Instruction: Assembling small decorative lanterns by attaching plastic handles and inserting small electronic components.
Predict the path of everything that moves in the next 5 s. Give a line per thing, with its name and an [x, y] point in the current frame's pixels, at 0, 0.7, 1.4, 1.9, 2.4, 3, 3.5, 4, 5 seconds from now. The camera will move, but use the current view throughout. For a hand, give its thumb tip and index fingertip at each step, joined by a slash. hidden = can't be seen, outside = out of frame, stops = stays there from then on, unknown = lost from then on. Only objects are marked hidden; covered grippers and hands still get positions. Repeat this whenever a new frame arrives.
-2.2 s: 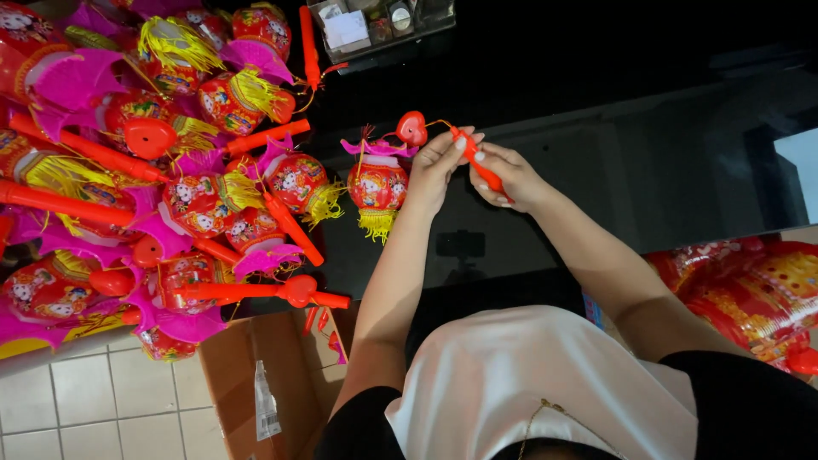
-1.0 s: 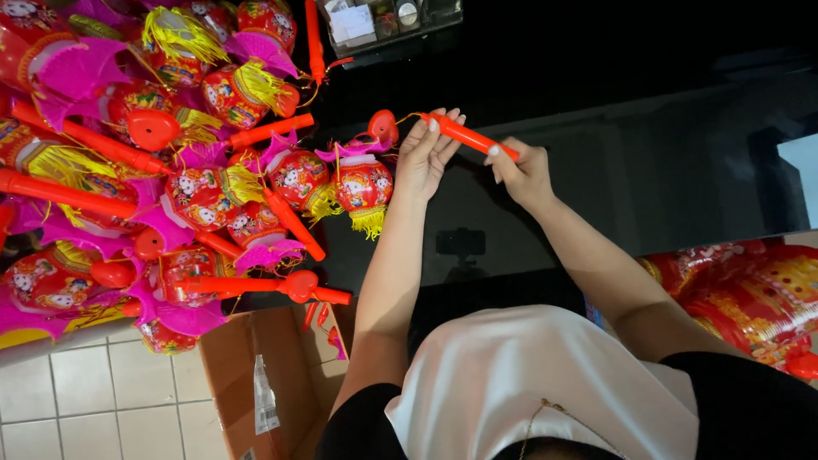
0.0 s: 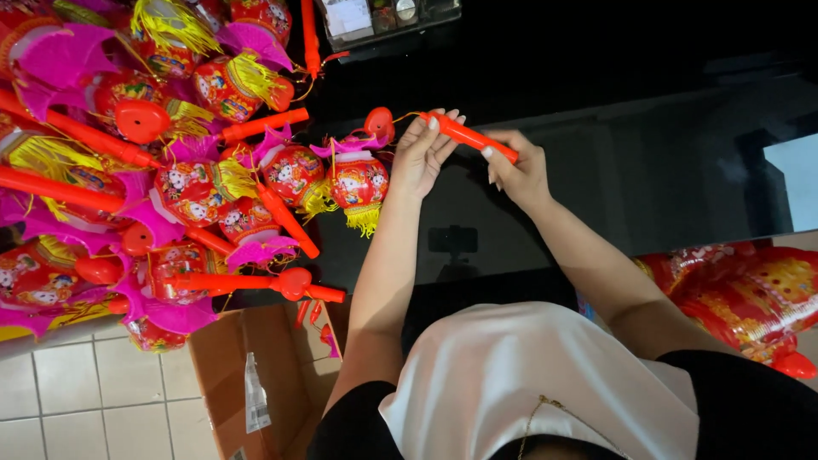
red plastic handle tube: [473, 138] [472, 139] [471, 140] [469, 140] [442, 174] [482, 57] [450, 120] [443, 75] [448, 132]
blue and white battery: hidden hidden hidden hidden [419, 143] [424, 137] [428, 125] [429, 74] [432, 80]
blue and white battery: hidden hidden hidden hidden hidden [438, 144] [442, 130] [445, 121] [451, 98]
left hand: [435, 119]/[443, 110] [436, 117]/[441, 112] [433, 115]/[447, 108] [427, 115]/[439, 112] [406, 110]/[424, 115] [417, 109]/[446, 96] [410, 110]/[433, 92] [404, 105]/[410, 109] [414, 107]/[421, 104]
right hand: [484, 151]/[485, 137] [480, 149]/[485, 150] [475, 155]/[485, 139] [475, 157]/[482, 145] [436, 181]/[437, 166] [472, 77]/[473, 66] [431, 135]/[439, 122] [435, 81]/[450, 75] [456, 145]/[455, 141]

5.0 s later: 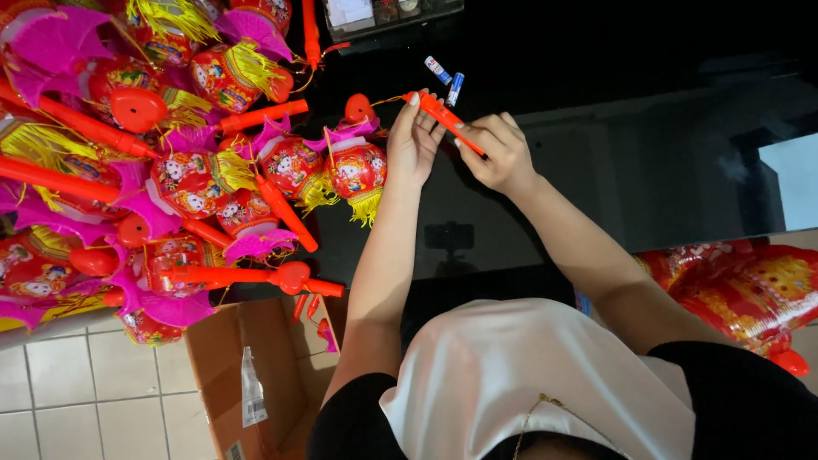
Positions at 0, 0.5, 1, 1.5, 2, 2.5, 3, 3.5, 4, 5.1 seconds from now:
right hand: [459, 137]/[458, 133] [463, 137]/[462, 125] [458, 138]/[462, 124] [457, 140]/[468, 130] [459, 136]/[470, 123] [458, 133]/[476, 118] [466, 124]/[478, 132] [463, 130]/[474, 135] stops

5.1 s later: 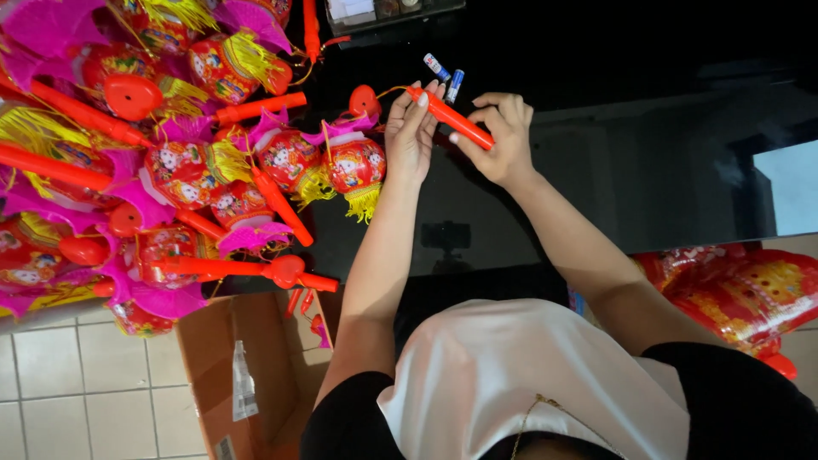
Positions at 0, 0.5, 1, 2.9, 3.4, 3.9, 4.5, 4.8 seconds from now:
red lantern with pink top and yellow tassel: [355, 164] [349, 156] [415, 243] [282, 306] stops
red lantern with pink top and yellow tassel: [286, 156] [286, 156] hidden [322, 172] [429, 127] [518, 105] [438, 167] [430, 162]
red plastic handle tube: [458, 121] [463, 105] [516, 143] hidden hidden [311, 318] stops
red plastic handle tube: hidden hidden hidden hidden hidden [384, 156] [377, 103] [379, 130]
left hand: [425, 100]/[420, 85] [458, 137]/[431, 97] [401, 289]/[323, 213] [262, 199]/[266, 184] [336, 167]/[279, 140] [397, 114]/[402, 105] [397, 79]/[405, 62] [363, 78]/[376, 49]
right hand: [452, 135]/[469, 127] [474, 132]/[463, 121] [484, 189]/[424, 194] [322, 192]/[316, 149] [420, 162]/[457, 109] [499, 132]/[500, 51] [508, 135]/[445, 106] [443, 152]/[424, 130]

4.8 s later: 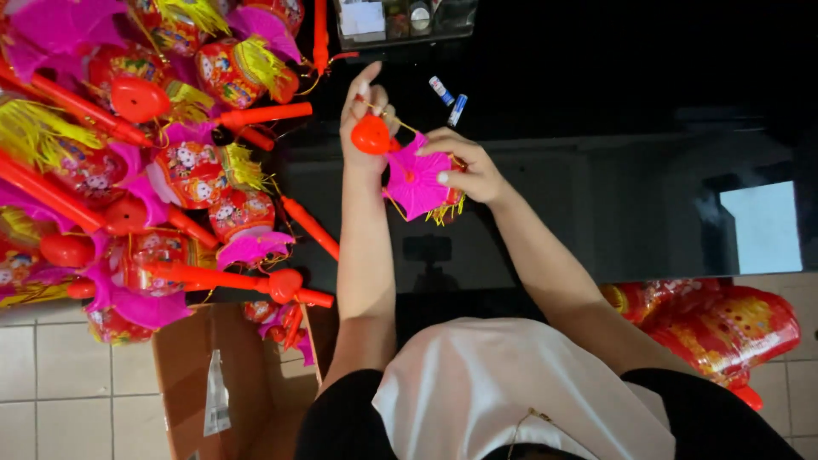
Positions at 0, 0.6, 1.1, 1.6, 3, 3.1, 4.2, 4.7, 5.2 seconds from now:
red lantern with pink top and yellow tassel: [426, 179] [454, 133] [456, 146] [425, 124] [420, 128] [419, 128] [411, 88] [383, 205] [406, 191]
red plastic handle tube: [379, 144] [377, 186] [411, 199] [405, 178] [396, 178] [396, 178] [407, 148] [485, 132] [495, 113]
left hand: [366, 92]/[380, 65] [404, 140]/[417, 138] [467, 181]/[470, 133] [436, 143]/[435, 103] [423, 146]/[420, 113] [423, 146]/[420, 111] [405, 117]/[394, 95] [338, 136]/[376, 85] [399, 157]/[441, 109]
right hand: [439, 171]/[422, 148] [508, 100]/[493, 113] [531, 107]/[498, 116] [439, 164]/[463, 100] [459, 168]/[437, 177] [457, 161]/[434, 172] [412, 170]/[405, 131] [468, 142]/[480, 103] [507, 96]/[474, 93]

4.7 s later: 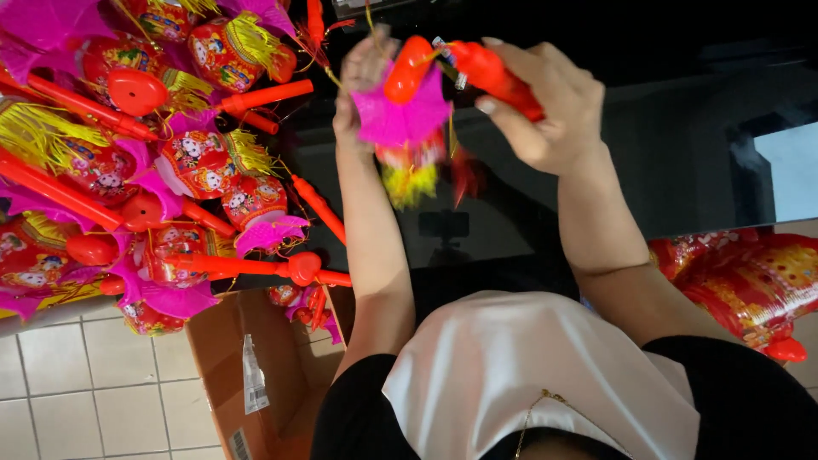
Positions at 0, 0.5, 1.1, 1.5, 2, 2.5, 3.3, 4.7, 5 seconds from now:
red lantern with pink top and yellow tassel: [406, 132] [424, 156] [375, 125] [320, 161] stops
red plastic handle tube: [501, 82] [509, 62] [481, 94] [469, 104] [485, 99] [457, 94] [459, 90] [457, 92] [474, 72]
left hand: [344, 106]/[378, 45] [409, 122]/[450, 65] [360, 119]/[343, 61] [374, 102]/[303, 64] [456, 81]/[464, 61] [422, 83]/[428, 69] [410, 79]/[419, 64] [416, 78]/[420, 68] [397, 79]/[402, 81]
right hand: [484, 94]/[494, 48] [521, 41]/[484, 43] [478, 84]/[461, 83] [468, 106]/[444, 85] [481, 91]/[470, 98] [471, 90]/[460, 107] [468, 96]/[483, 105] [458, 100]/[455, 79] [472, 82]/[480, 71]

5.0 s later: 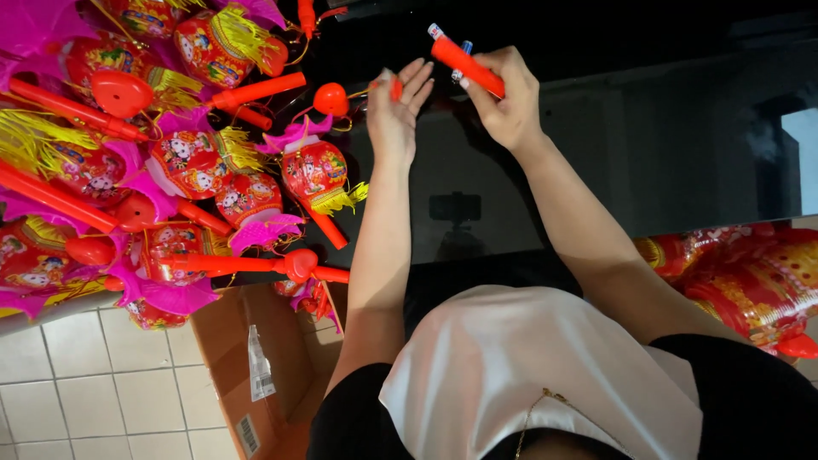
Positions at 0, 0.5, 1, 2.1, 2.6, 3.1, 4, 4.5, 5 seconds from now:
red plastic handle tube: [468, 68] [418, 81] [428, 88] [431, 92] [435, 96] [437, 101] [429, 92] [428, 86] [438, 81]
blue and white battery: [437, 33] [437, 33] [444, 32] [455, 28] [451, 29] [447, 39] hidden hidden hidden
blue and white battery: [461, 60] [461, 60] [461, 60] [461, 60] hidden hidden [476, 41] [477, 50] [462, 31]
left hand: [391, 74]/[396, 75] [413, 68]/[401, 75] [431, 76]/[414, 79] [444, 89]/[415, 86] [448, 96]/[418, 92] [449, 96]/[418, 92] [443, 79]/[418, 78] [441, 69]/[418, 70] [454, 75]/[431, 65]
right hand: [467, 78]/[474, 67] [445, 51]/[447, 29] [442, 33]/[444, 28] [461, 14]/[467, 2] [456, 19]/[462, 8] [449, 26]/[453, 17] [450, 46]/outside [466, 62]/[478, 42] [465, 36]/[461, 22]

